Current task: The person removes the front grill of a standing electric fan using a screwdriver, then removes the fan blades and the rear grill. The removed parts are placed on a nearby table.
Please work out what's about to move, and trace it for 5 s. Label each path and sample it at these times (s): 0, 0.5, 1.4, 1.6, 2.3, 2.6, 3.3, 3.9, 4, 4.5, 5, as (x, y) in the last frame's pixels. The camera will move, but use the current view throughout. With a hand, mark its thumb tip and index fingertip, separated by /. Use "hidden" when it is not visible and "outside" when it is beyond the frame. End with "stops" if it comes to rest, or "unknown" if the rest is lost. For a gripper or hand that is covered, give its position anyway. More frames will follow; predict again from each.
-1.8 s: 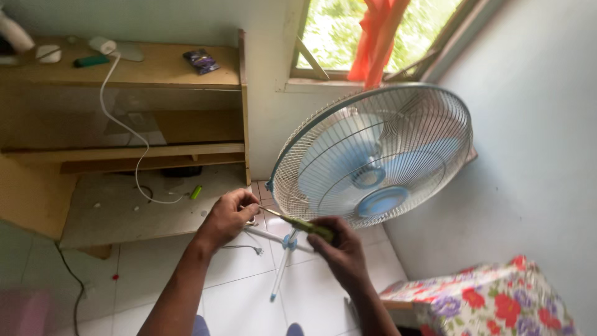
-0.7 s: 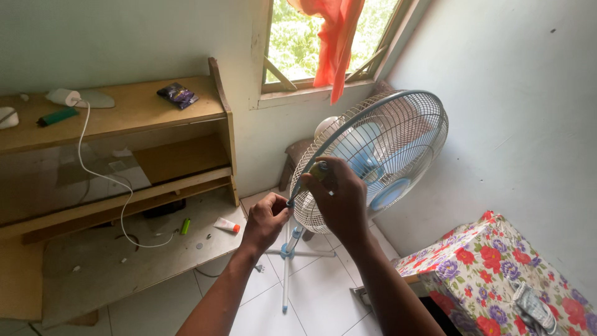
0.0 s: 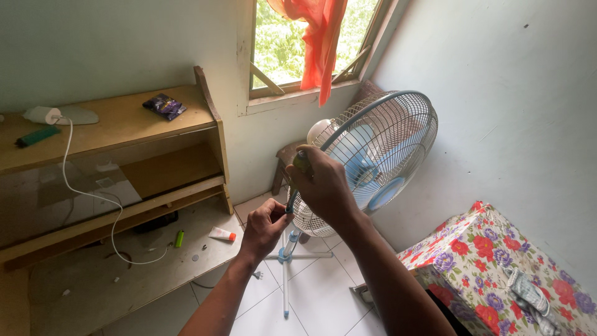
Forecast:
green-handled screwdriver: (298, 170) (297, 176) (293, 188) (292, 188) (292, 184) (292, 183) (292, 185) (292, 185) hidden hidden hidden
right hand: (289, 168)/(298, 153) (294, 169)/(297, 146) (276, 172)/(295, 165) (278, 175)/(293, 169) (277, 180)/(277, 176) (274, 172)/(291, 167) (277, 177)/(298, 173) (275, 174)/(290, 167) (283, 186)/(282, 172) (289, 181)/(298, 167) (274, 176)/(300, 171)

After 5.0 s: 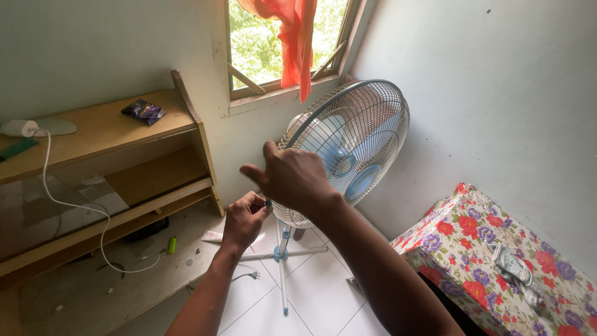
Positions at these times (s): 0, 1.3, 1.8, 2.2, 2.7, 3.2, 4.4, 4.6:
green-handled screwdriver: hidden (269, 176) (269, 176) (269, 176) (272, 177) (271, 176) (294, 169) (332, 172)
right hand: (250, 172)/(276, 165) (266, 175)/(279, 167) (264, 169)/(266, 150) (262, 173)/(263, 152) (264, 174)/(284, 170) (270, 173)/(281, 162) (302, 159)/(311, 142) (344, 162)/(354, 148)

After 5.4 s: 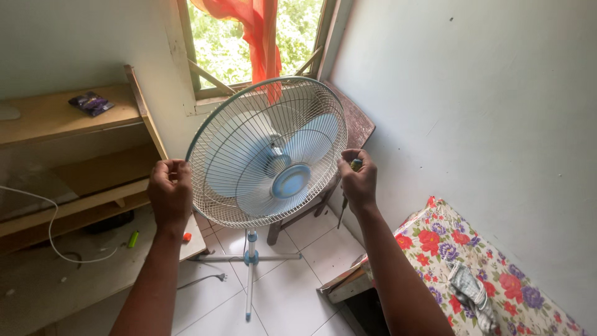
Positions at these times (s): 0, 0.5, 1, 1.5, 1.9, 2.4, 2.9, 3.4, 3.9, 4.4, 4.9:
green-handled screwdriver: (348, 191) (346, 176) (343, 173) (340, 175) (340, 176) (339, 181) (339, 182) (336, 183) (331, 195) (332, 191) (348, 152)
front wire grill with blue cap: (277, 163) (272, 156) (273, 152) (282, 154) (281, 153) (276, 155) (279, 152) (275, 154) (273, 154) (273, 153) (283, 146)
blue plastic grill ring: (267, 152) (263, 145) (264, 143) (272, 144) (273, 144) (269, 144) (272, 141) (267, 142) (266, 141) (265, 142) (276, 136)
standing fan with blue blades: (277, 164) (272, 157) (273, 154) (282, 157) (282, 156) (279, 157) (280, 155) (276, 157) (275, 158) (275, 157) (282, 149)
left hand: (184, 163)/(182, 166) (178, 151)/(176, 165) (172, 154)/(174, 172) (166, 169)/(172, 180) (162, 168)/(173, 180) (160, 166)/(170, 173) (167, 170)/(170, 168) (160, 173)/(174, 175) (164, 185)/(175, 174) (165, 186)/(168, 181) (188, 121)/(184, 133)
right hand: (340, 159)/(342, 155) (350, 135)/(348, 142) (347, 135)/(338, 141) (346, 134)/(336, 147) (351, 132)/(342, 152) (351, 138)/(343, 157) (352, 141)/(340, 148) (350, 143)/(336, 157) (346, 157)/(330, 171) (344, 156)/(331, 164) (345, 113)/(344, 135)

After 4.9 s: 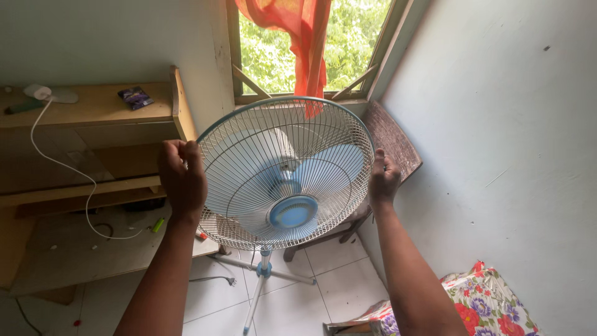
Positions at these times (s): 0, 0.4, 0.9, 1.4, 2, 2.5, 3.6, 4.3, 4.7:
green-handled screwdriver: (378, 194) (378, 183) (379, 185) (371, 209) (362, 236) (340, 250) (158, 194) (158, 186) (153, 188)
front wire grill with blue cap: (287, 186) (287, 189) (283, 190) (280, 190) (286, 191) (287, 191) (260, 207) stops
blue plastic grill ring: (283, 173) (284, 174) (279, 175) (276, 175) (282, 177) (280, 177) (247, 192) stops
standing fan with blue blades: (286, 189) (286, 191) (283, 193) (280, 193) (287, 195) (286, 196) (264, 202) stops
left hand: (191, 143)/(190, 153) (189, 139)/(189, 154) (171, 156)/(176, 169) (171, 161)/(176, 174) (178, 192)/(184, 200) (178, 222)/(185, 209) (185, 221)/(185, 217) stops
right hand: (381, 150)/(376, 173) (384, 151)/(376, 171) (381, 158)/(374, 174) (381, 167)/(373, 183) (379, 190)/(367, 206) (360, 215)/(356, 219) (151, 183)/(155, 164) (149, 180)/(152, 156) (144, 178)/(148, 159)

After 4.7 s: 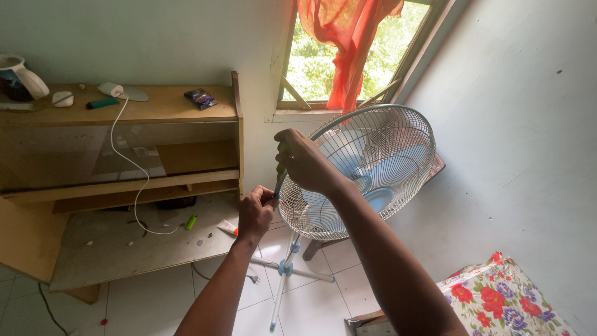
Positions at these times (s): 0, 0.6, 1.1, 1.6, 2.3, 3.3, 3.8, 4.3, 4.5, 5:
right hand: (277, 157)/(278, 141) (270, 155)/(279, 149) (258, 161)/(280, 150) (256, 161)/(279, 153) (270, 161)/(266, 149) (269, 166)/(290, 159) (270, 162)/(273, 148) (267, 163)/(287, 156) (275, 162)/(272, 147) (267, 157)/(281, 154)

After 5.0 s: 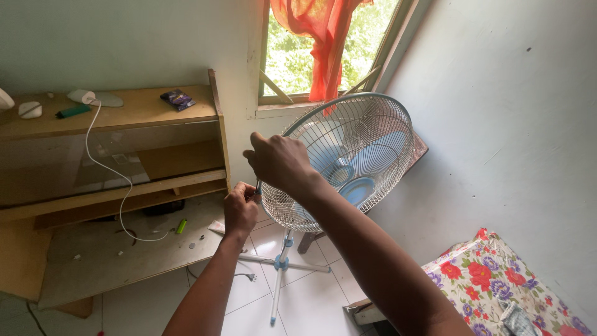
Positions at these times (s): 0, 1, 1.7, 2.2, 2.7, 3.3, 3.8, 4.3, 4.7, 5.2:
green-handled screwdriver: (259, 171) (259, 170) (386, 177) (411, 181) (408, 172) (413, 185) (401, 179) (356, 233) (342, 229) (337, 228)
front wire grill with blue cap: (347, 174) (347, 174) (350, 173) (357, 166) (358, 163) (362, 162) (357, 165) (332, 229) (321, 230) (316, 233)
blue plastic grill ring: (337, 161) (337, 161) (341, 161) (350, 155) (352, 153) (357, 151) (344, 154) (326, 201) (327, 193) (321, 194)
standing fan with blue blades: (340, 174) (340, 174) (343, 173) (344, 169) (336, 171) (333, 172) (323, 167) (314, 164) stops
left hand: (258, 193)/(256, 193) (260, 193)/(256, 193) (264, 167)/(260, 167) (267, 156)/(259, 170) (256, 163)/(252, 178) (257, 161)/(252, 177) (259, 170)/(246, 184) (267, 186)/(259, 204) (268, 182)/(266, 200) (267, 183)/(265, 200)
right hand: (248, 156)/(262, 151) (248, 160)/(259, 147) (387, 135)/(388, 138) (418, 137)/(409, 145) (412, 139)/(402, 158) (411, 159)/(402, 159) (388, 158)/(391, 166) (362, 197)/(358, 201) (341, 198)/(347, 203) (334, 203)/(342, 204)

